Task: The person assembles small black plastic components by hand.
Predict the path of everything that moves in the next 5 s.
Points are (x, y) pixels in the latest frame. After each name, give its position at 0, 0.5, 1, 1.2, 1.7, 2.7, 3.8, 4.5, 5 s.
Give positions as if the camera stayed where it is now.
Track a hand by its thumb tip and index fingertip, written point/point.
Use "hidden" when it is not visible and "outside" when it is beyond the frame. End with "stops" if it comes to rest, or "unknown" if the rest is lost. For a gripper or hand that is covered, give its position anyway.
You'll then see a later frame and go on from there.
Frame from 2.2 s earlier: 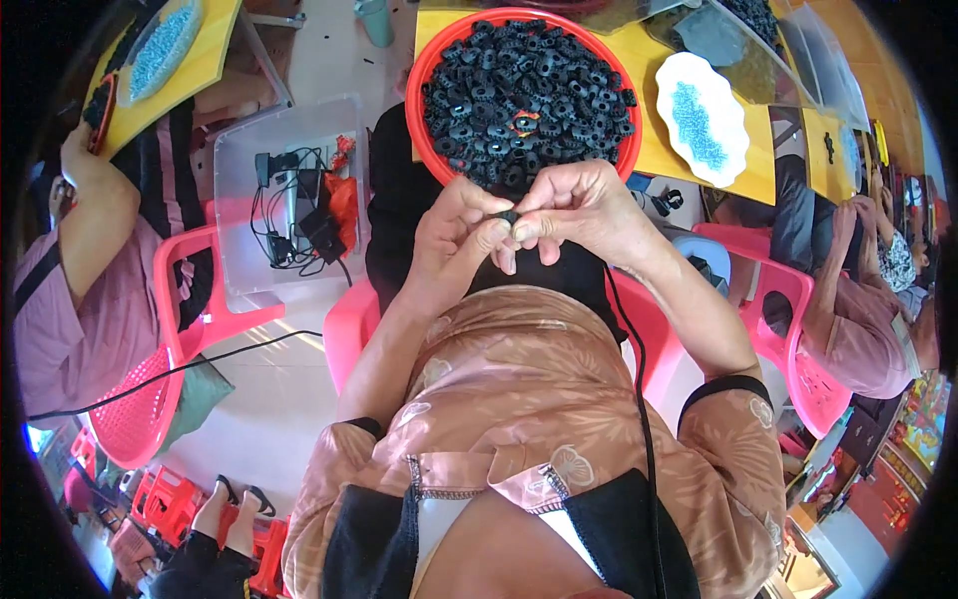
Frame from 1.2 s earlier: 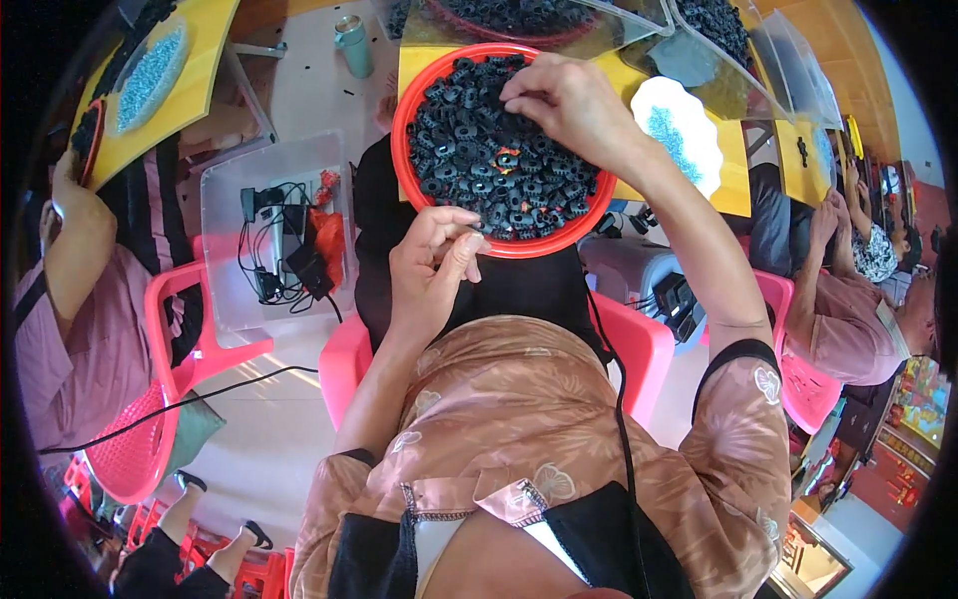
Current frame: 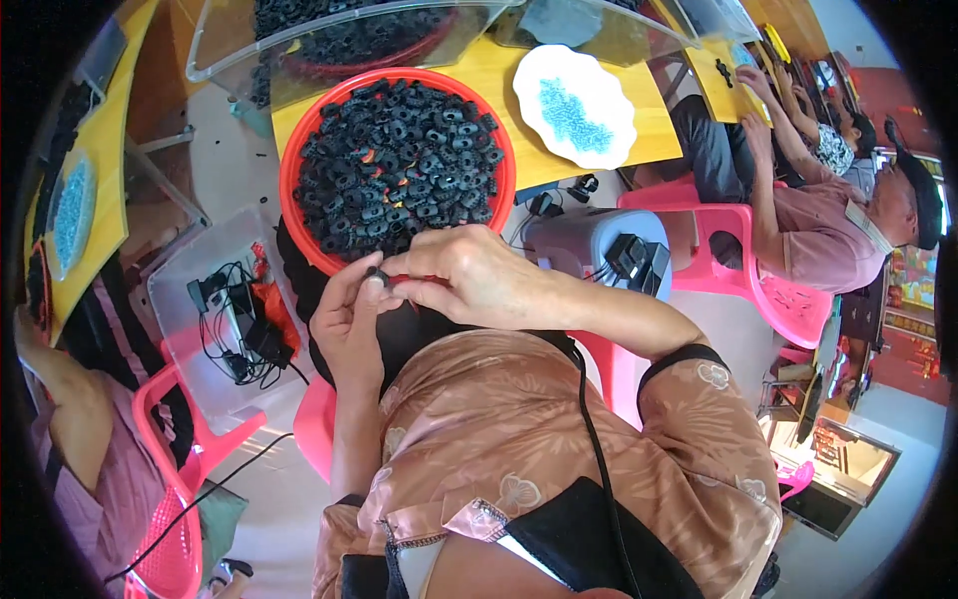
small black plastic part: (379, 277) (373, 278) (383, 269) (390, 274) (408, 281) (409, 288) (402, 284) stops
left hand: (370, 282)/(372, 256) (372, 283)/(371, 264) (380, 281)/(379, 254) (387, 284)/(383, 262) (405, 291)/(403, 269) (403, 295)/(404, 274) (395, 292)/(396, 273) stops
right hand: (411, 287)/(401, 271) (580, 83)/(581, 73) (604, 86)/(605, 78) (565, 115)/(554, 108) (429, 276)/(402, 242) (412, 153)/(398, 150) (470, 142)/(452, 141) (387, 176)/(385, 166) (382, 174)/(379, 160)

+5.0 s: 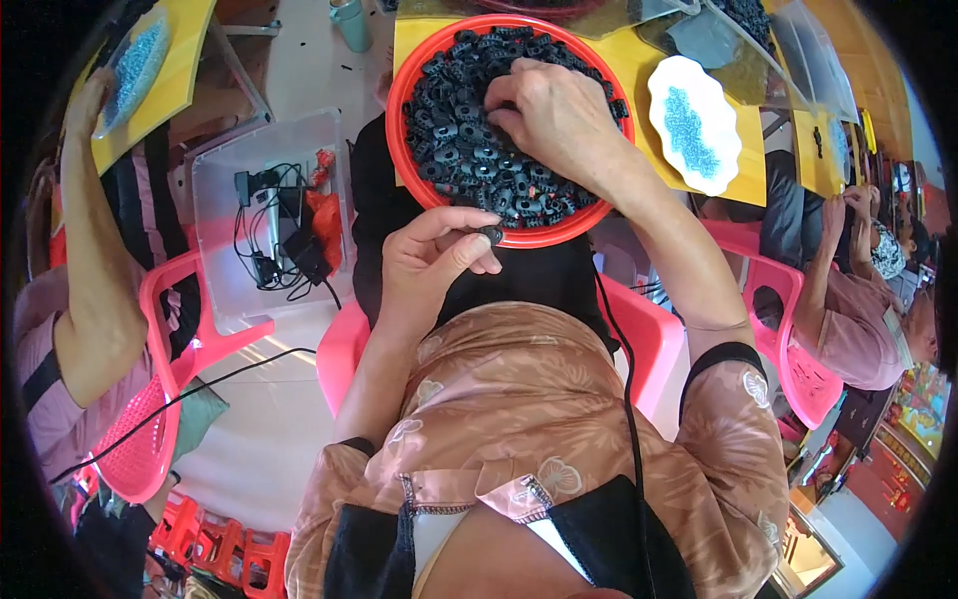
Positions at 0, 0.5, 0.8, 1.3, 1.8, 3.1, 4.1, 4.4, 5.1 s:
small black plastic part: (491, 235) (492, 235) (494, 233) (493, 233) (488, 231) (492, 229) (490, 236) (493, 236) (503, 253)
left hand: (481, 241)/(489, 219) (482, 241)/(489, 220) (483, 239)/(490, 219) (483, 240)/(489, 220) (480, 237)/(487, 218) (484, 234)/(490, 223) (481, 240)/(489, 232) (488, 238)/(489, 223) (495, 257)/(492, 245)
right hand: (502, 116)/(502, 102) (535, 130)/(528, 123) (497, 99)/(497, 91) (523, 75)/(524, 62) (509, 95)/(498, 79) (516, 233)/(520, 203) (512, 242)/(526, 207) (522, 237)/(531, 208) (514, 254)/(516, 251)

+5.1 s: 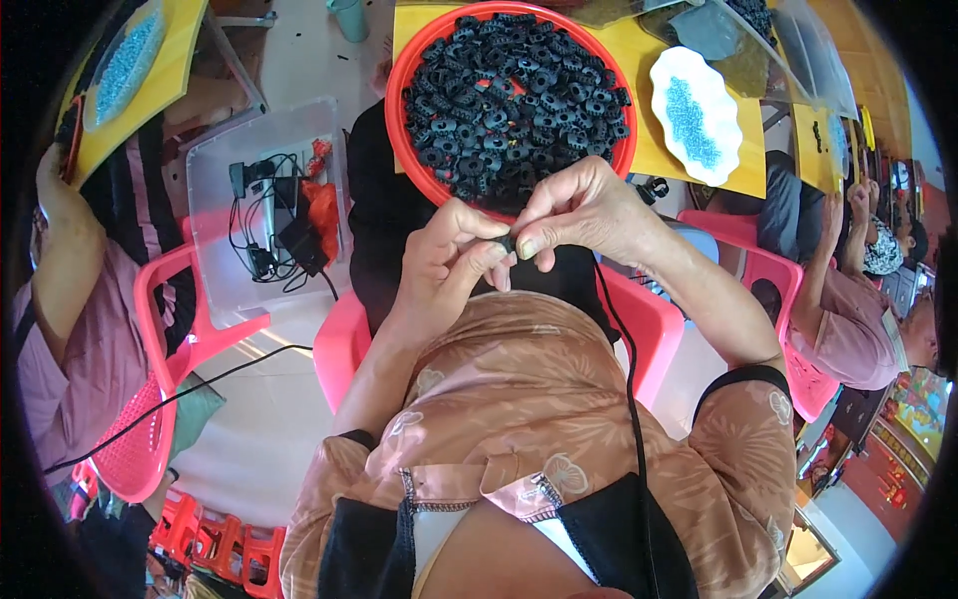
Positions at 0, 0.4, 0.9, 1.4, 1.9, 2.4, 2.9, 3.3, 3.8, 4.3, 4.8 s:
small black plastic part: hidden hidden hidden hidden (488, 210) (480, 217) (478, 213) (475, 216) (491, 212) (497, 211) (516, 261)
left hand: (498, 245)/(495, 233) (506, 243)/(507, 221) (497, 227)/(499, 196) (485, 220)/(489, 200) (475, 216)/(481, 192) (473, 222)/(483, 205) (469, 219)/(477, 200) (468, 220)/(477, 201) (480, 219)/(489, 200) (487, 217)/(490, 196) (507, 263)/(513, 250)
right hand: (518, 242)/(520, 239) (529, 238)/(531, 238) (802, 20)/(801, 7) (526, 80)/(536, 62) (508, 222)/(510, 202) (702, 88)/(706, 86) (702, 84)/(703, 79) (696, 87)/(696, 81) (592, 174)/(578, 166) (533, 209)/(531, 193) (528, 257)/(523, 222)

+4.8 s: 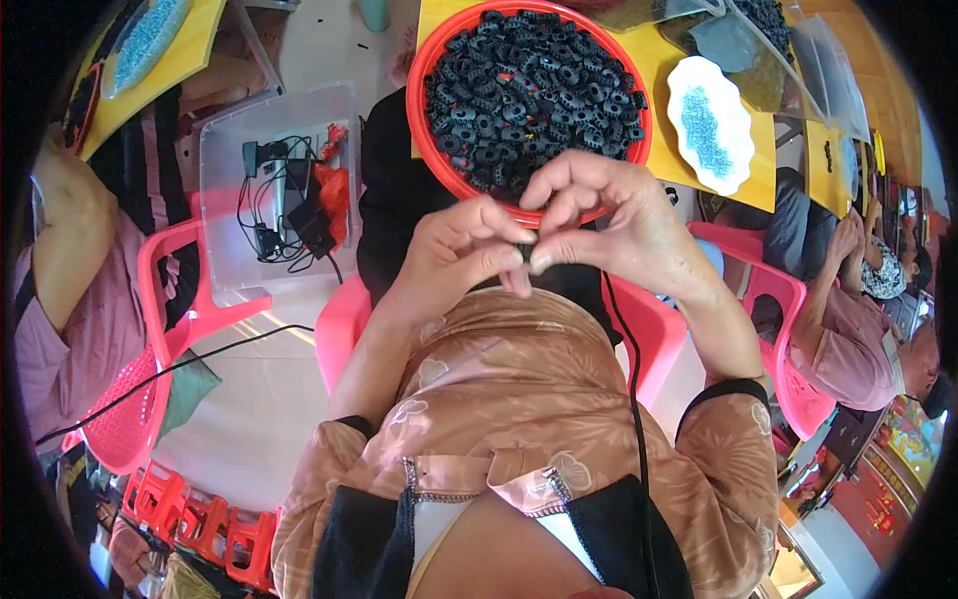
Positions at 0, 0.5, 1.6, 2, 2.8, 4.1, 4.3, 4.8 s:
small black plastic part: (525, 252) (509, 223) (508, 201) (508, 212) (524, 221) hidden hidden hidden
left hand: (516, 254)/(522, 241) (499, 228)/(506, 212) (499, 209)/(502, 188) (504, 217)/(505, 201) (515, 225)/(518, 210) (496, 199)/(495, 184) stops
right hand: (538, 247)/(535, 212) (512, 78)/(507, 59) (539, 202)/(524, 181) (529, 217)/(531, 182) (537, 227)/(535, 224) (581, 87)/(586, 80) (557, 77)/(554, 67) (535, 73)/(503, 45)

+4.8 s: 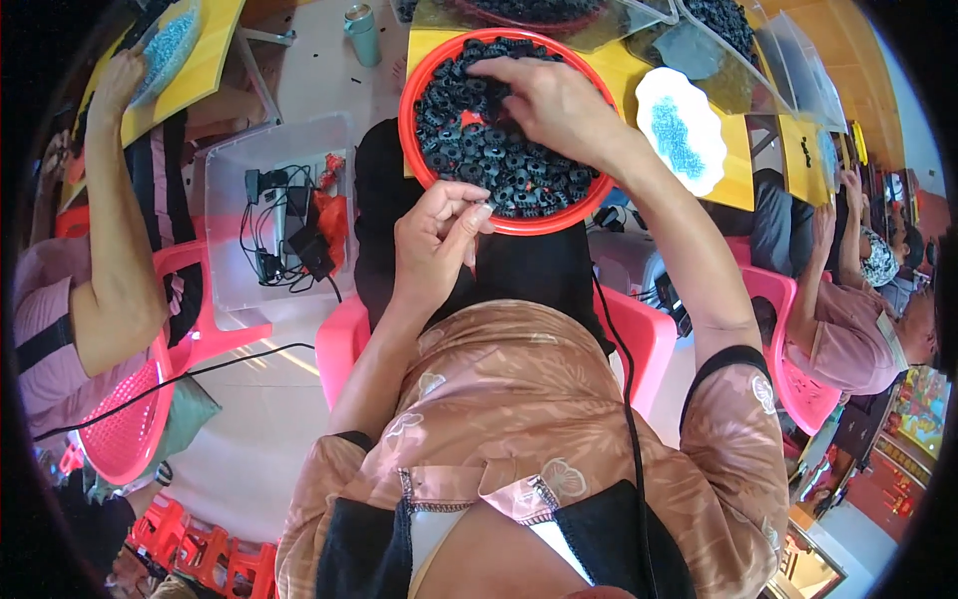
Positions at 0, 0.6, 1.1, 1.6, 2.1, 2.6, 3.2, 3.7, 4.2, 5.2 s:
small black plastic part: hidden hidden hidden (476, 196) (474, 217) (471, 209) hidden hidden hidden (557, 175)
left hand: (481, 211)/(484, 200) (482, 209)/(482, 199) (486, 209)/(485, 199) (473, 211)/(466, 170) (465, 217)/(471, 201) (463, 208)/(468, 193) (576, 168)/(570, 172) (614, 183)/(602, 177) (604, 198)/(599, 188) (555, 154)/(559, 165)
right hand: (511, 97)/(482, 74) (593, 144)/(580, 132) (481, 97)/(480, 77) (495, 200)/(498, 186) (693, 129)/(694, 124) (670, 102)/(671, 99) (693, 121)/(685, 111) (625, 161)/(629, 141) (626, 179)/(622, 151) (691, 143)/(694, 129)

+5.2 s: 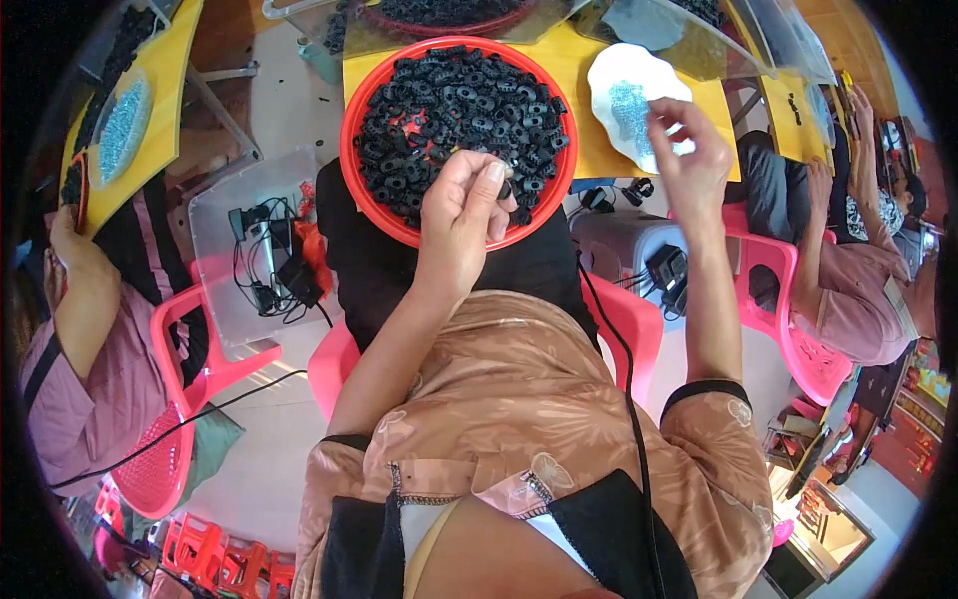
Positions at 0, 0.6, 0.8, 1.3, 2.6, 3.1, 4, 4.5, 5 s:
small black plastic part: (503, 187) (503, 202) (488, 204) (485, 220) (419, 203) (430, 207) (439, 229) stops
left hand: (496, 166)/(505, 176) (496, 189)/(509, 186) (472, 194)/(480, 182) (473, 218)/(470, 210) (412, 209)/(418, 190) (423, 215)/(426, 196) (435, 232)/(437, 218) (437, 233)/(437, 218) (441, 243)/(441, 227)
right hand: (654, 124)/(656, 108) (537, 186)/(530, 172) (539, 197)/(535, 185) (505, 230)/(503, 214) (413, 121)/(416, 107) (454, 204)/(440, 187) (464, 233)/(475, 196) (462, 230)/(449, 189) (452, 236)/(454, 236)

